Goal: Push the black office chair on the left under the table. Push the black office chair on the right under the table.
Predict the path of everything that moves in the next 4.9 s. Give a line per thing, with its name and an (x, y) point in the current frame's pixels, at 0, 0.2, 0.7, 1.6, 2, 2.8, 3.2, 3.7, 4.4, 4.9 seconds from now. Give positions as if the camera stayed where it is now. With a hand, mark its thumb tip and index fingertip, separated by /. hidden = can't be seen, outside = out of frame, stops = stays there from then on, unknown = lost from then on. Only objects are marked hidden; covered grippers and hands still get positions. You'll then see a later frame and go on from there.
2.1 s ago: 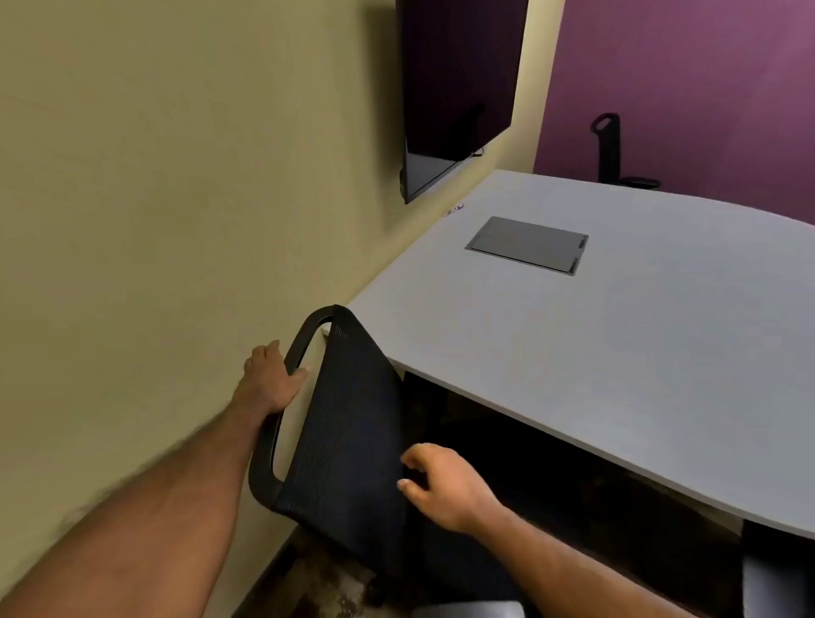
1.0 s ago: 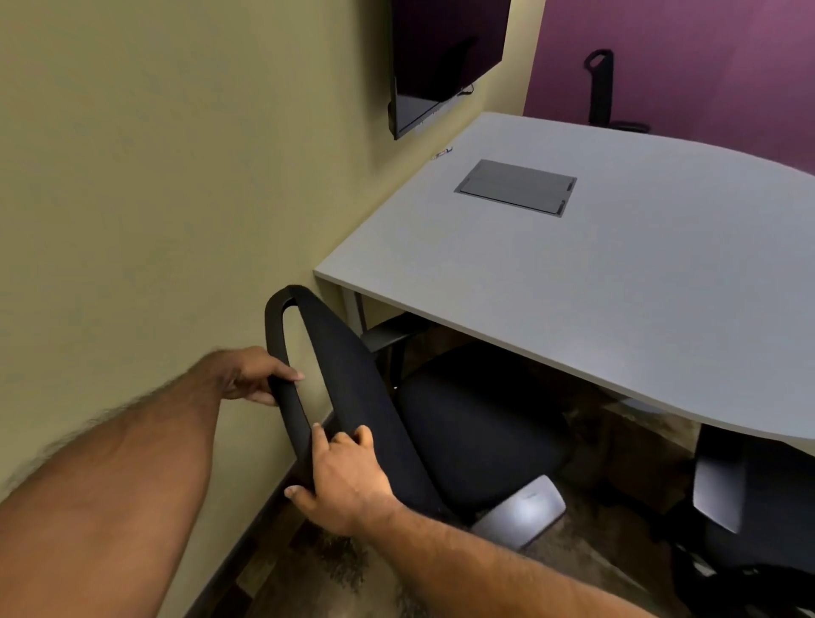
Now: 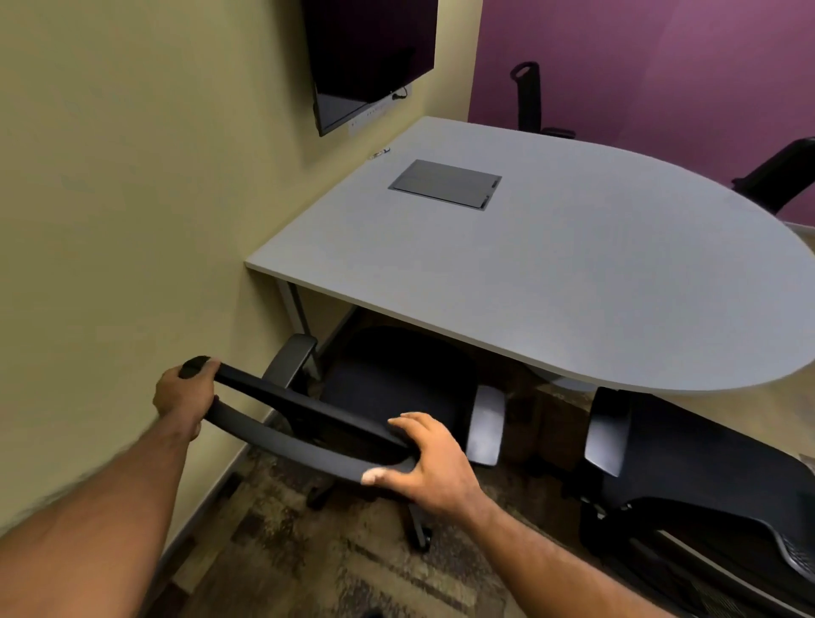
black office chair with loop-top backrest: (350, 427) (347, 422) (354, 392) (358, 363) (359, 355) (362, 352) (354, 342) (394, 359) stops
black office chair with slatted mesh backrest: (707, 503) (707, 503) (707, 503) (707, 503) (707, 503) (707, 503) (707, 503) (707, 503) (707, 503) (784, 565)
left hand: (215, 357)/(199, 370) (217, 365)/(211, 370) (242, 327)/(233, 337) (263, 271)/(252, 267) (271, 273)/(263, 264) (275, 262)/(262, 257) (287, 284)/(303, 302) (506, 397)/(511, 371) (800, 490)/(737, 451) (788, 520)/(780, 530)
right hand: (365, 474)/(386, 422) (385, 431)/(394, 424) (392, 376)/(402, 381) (395, 318)/(404, 326) (410, 311)/(417, 319) (426, 305)/(437, 307) (478, 346)/(490, 349) (617, 433)/(624, 427) outside outside

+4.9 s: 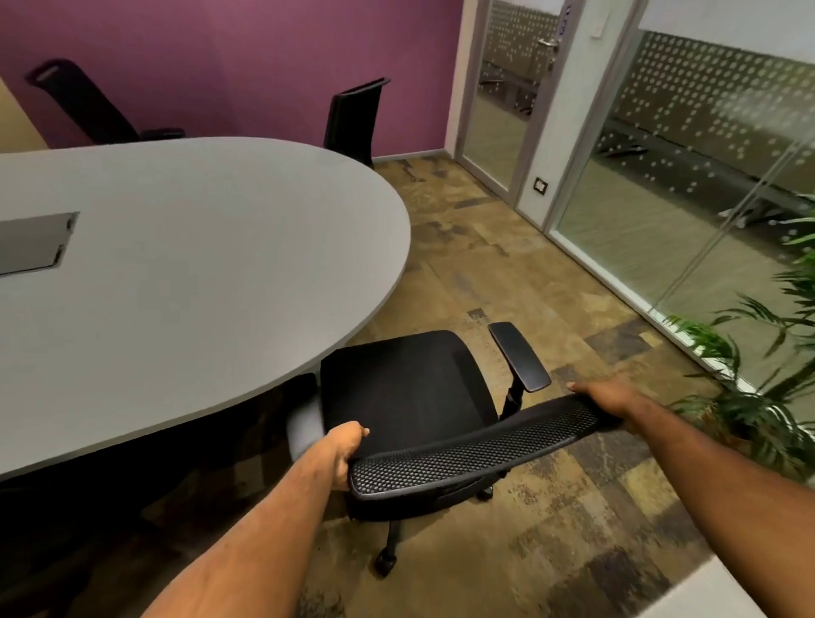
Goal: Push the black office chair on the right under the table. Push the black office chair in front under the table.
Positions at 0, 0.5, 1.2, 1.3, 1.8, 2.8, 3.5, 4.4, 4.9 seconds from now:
black office chair with slatted mesh backrest: (427, 440) (430, 440) (392, 440) (377, 441) (347, 441) (345, 419) (344, 424) (380, 362) (380, 362)
left hand: (371, 439)/(373, 450) (370, 476)/(388, 477) (326, 481)/(341, 481) (311, 478)/(325, 481) (253, 460)/(255, 468) (264, 416)/(274, 419) (299, 423)/(307, 425) (371, 257)/(358, 260) (404, 224)/(394, 228)
right hand: (568, 388)/(583, 405) (558, 384)/(565, 390) (502, 363)/(509, 367) (488, 360)/(495, 364) (440, 347)/(445, 351) (434, 307)/(437, 307) (434, 298)/(440, 304) (447, 230)/(450, 234) (472, 197)/(473, 200)

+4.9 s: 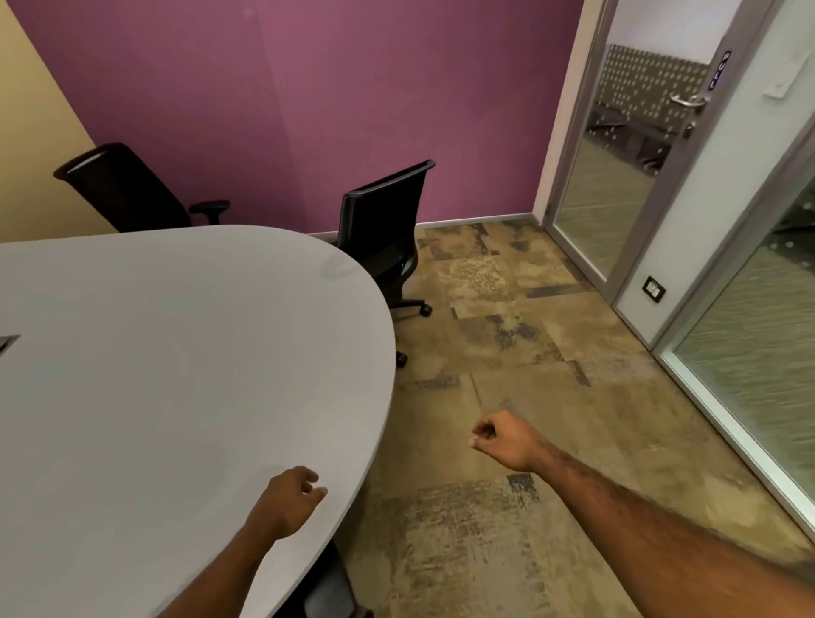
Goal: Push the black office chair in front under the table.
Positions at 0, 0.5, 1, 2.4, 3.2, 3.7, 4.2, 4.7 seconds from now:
black office chair with loop-top backrest: (382, 240) (382, 240) (382, 240) (394, 213) (427, 216) (437, 229) (436, 235) (432, 249)
left hand: (324, 488)/(315, 481) (383, 339)/(372, 339) (408, 254)/(399, 259) (363, 191)/(360, 202) (426, 199)/(427, 204) (453, 209)/(455, 214) (463, 213)/(466, 219) (463, 222)/(468, 226)
right hand: (469, 444)/(475, 442) (474, 305)/(477, 303) (482, 239)/(482, 240) (418, 169)/(417, 174) (437, 166)/(443, 167) (441, 174)/(448, 168) (433, 175)/(440, 170) (427, 182)/(429, 184)

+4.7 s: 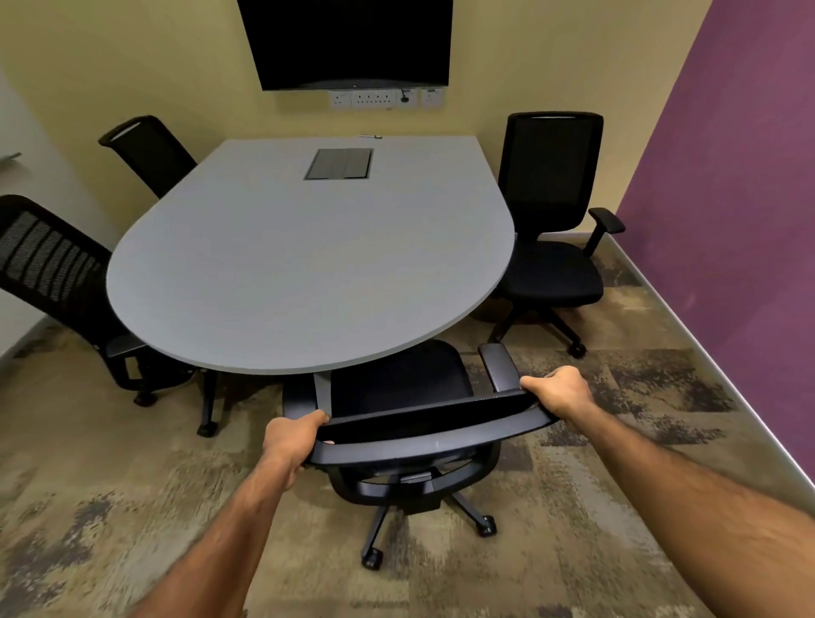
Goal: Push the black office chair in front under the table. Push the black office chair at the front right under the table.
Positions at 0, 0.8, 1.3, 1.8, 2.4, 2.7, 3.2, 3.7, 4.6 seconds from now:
black office chair with loop-top backrest: (410, 427) (375, 435) (349, 427) (313, 424) (299, 425) (296, 427) (336, 448) (336, 448) hidden
left hand: (325, 418)/(323, 430) (270, 426)/(271, 441) (246, 424)/(244, 441) (191, 404)/(189, 417) (179, 400)/(176, 417) (178, 395)/(167, 423) (307, 340)/(297, 337) (448, 295)/(437, 292) (536, 231)/(530, 233)
right hand: (520, 384)/(537, 398) (474, 390)/(495, 405) (446, 376)/(465, 388) (401, 370)/(416, 382) (396, 379)/(407, 391) (388, 376)/(403, 396) (462, 358)/(473, 374) (565, 291)/(567, 294) (638, 212)/(642, 213)

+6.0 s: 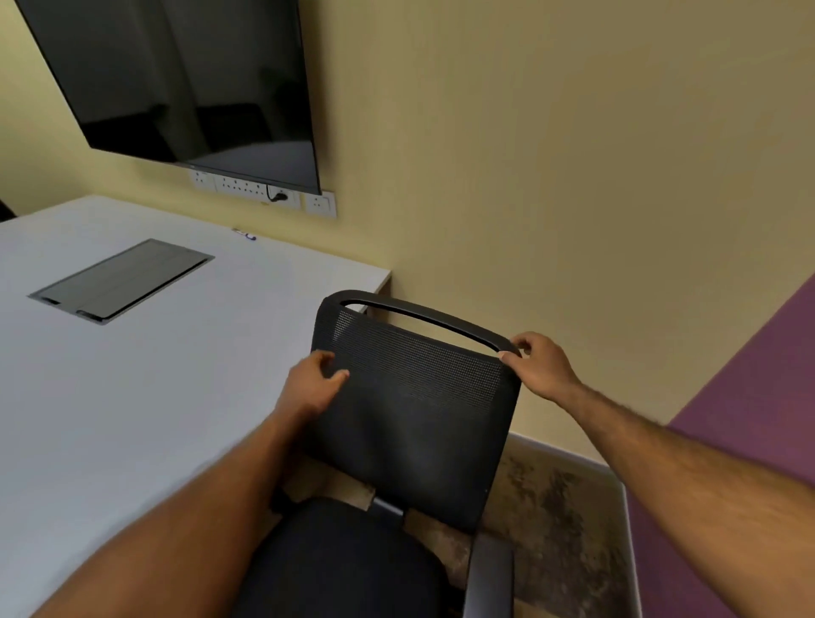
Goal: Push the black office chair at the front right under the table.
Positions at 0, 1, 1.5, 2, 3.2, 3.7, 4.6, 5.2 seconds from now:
black office chair with loop-top mesh backrest: (401, 446) (425, 434) (432, 455) (450, 528) (410, 584) (415, 601) outside outside
left hand: (347, 375)/(330, 360) (492, 339)/(423, 326) (563, 406)/(516, 375) (650, 513)/(577, 449) outside/(554, 554) outside outside outside
right hand: (500, 355)/(508, 348) (519, 356)/(509, 360) (588, 428)/(580, 442) (599, 418)/(588, 414) (537, 412)/(545, 396) (551, 468)/(558, 455) outside outside

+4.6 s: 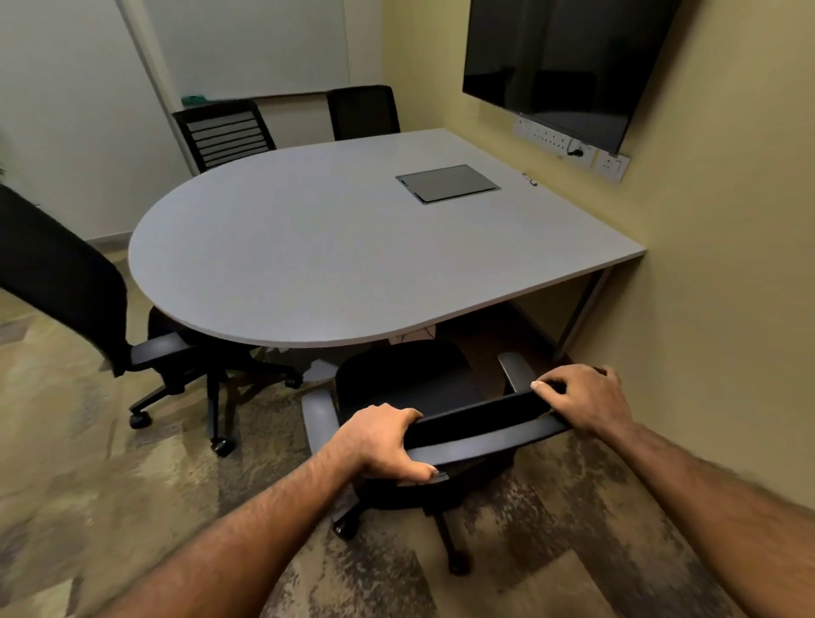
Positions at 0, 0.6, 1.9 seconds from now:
black office chair with loop-top mesh backrest: (439, 427) (364, 416) (350, 379)
left hand: (438, 470)/(424, 413) (336, 425)/(332, 378) (317, 369)/(296, 342)
right hand: (534, 381)/(536, 389) (442, 357)/(448, 362) (420, 320)/(435, 314)

